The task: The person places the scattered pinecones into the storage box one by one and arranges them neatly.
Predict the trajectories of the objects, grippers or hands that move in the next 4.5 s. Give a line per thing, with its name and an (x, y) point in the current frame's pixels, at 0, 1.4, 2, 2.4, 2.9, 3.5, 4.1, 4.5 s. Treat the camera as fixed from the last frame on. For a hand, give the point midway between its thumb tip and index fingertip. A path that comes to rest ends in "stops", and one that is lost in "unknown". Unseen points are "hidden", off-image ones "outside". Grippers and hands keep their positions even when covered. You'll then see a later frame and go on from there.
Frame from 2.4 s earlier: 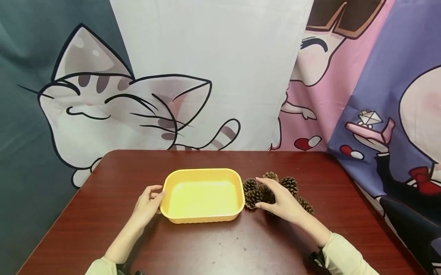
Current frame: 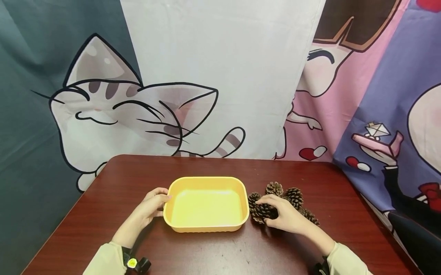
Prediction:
small dark pinecone: (261, 212) (264, 207) (266, 205) (264, 209) (261, 211) (263, 202) (238, 190) (214, 191)
right hand: (261, 212) (261, 209) (263, 208) (262, 208) (261, 210) (261, 203) (237, 190) (213, 193)

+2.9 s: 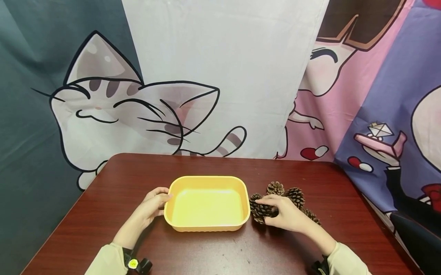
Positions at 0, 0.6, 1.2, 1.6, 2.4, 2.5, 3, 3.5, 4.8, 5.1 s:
small dark pinecone: (263, 211) (264, 202) (239, 190) (216, 190) (188, 209) (188, 209) (181, 212) stops
right hand: (262, 210) (262, 203) (238, 190) (214, 192) (183, 212) (183, 211) (177, 215) (177, 213) (221, 194) (241, 196)

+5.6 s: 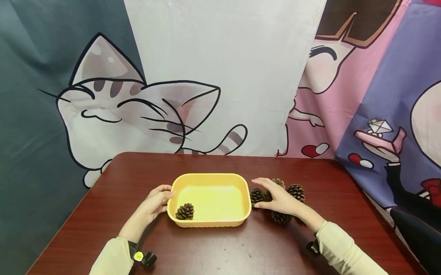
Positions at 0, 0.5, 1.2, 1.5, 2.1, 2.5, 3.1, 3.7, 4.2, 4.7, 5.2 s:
small dark pinecone: (258, 196) (258, 196) (258, 196) (259, 194) (259, 184) (237, 177) (214, 181) (199, 190) (194, 196) stops
right hand: (253, 194) (251, 198) (251, 199) (252, 197) (251, 184) (232, 180) (207, 184) (192, 192) (188, 197) (188, 195) (191, 194)

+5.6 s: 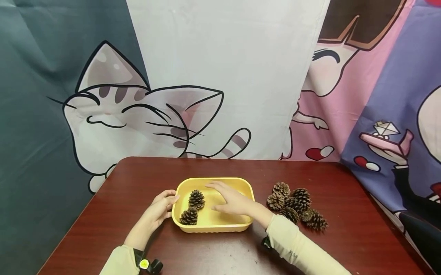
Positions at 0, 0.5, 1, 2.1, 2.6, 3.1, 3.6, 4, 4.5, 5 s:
plump brown pinecone: (288, 216) (288, 216) (288, 216) (288, 216) (287, 220) (287, 221) (286, 220) (285, 213) (274, 196) (251, 189)
right hand: (208, 197) (234, 199) (257, 203) (286, 219) (286, 224) (286, 223) (284, 222) (281, 215) (269, 198) (250, 192)

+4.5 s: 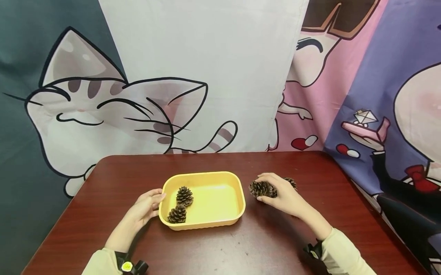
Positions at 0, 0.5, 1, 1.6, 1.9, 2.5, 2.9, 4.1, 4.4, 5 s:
plump brown pinecone: (262, 189) (239, 184) (216, 197) (196, 208) (192, 209) (192, 212) stops
right hand: (257, 191) (238, 187) (214, 200) (193, 211) (191, 211) (191, 214) (191, 210) (256, 186) (258, 192) (259, 198)

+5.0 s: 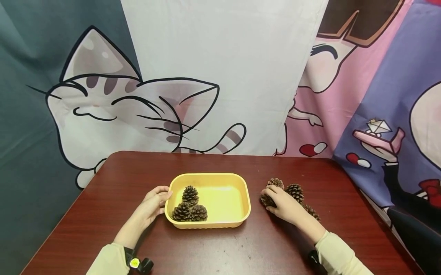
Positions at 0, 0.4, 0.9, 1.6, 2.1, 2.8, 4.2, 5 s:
round light-brown pinecone: (267, 199) (267, 199) (265, 198) (258, 177) (233, 178) (214, 191) (203, 196) (203, 196)
right hand: (265, 202) (264, 202) (261, 200) (253, 179) (229, 179) (208, 192) (203, 195) (244, 193)

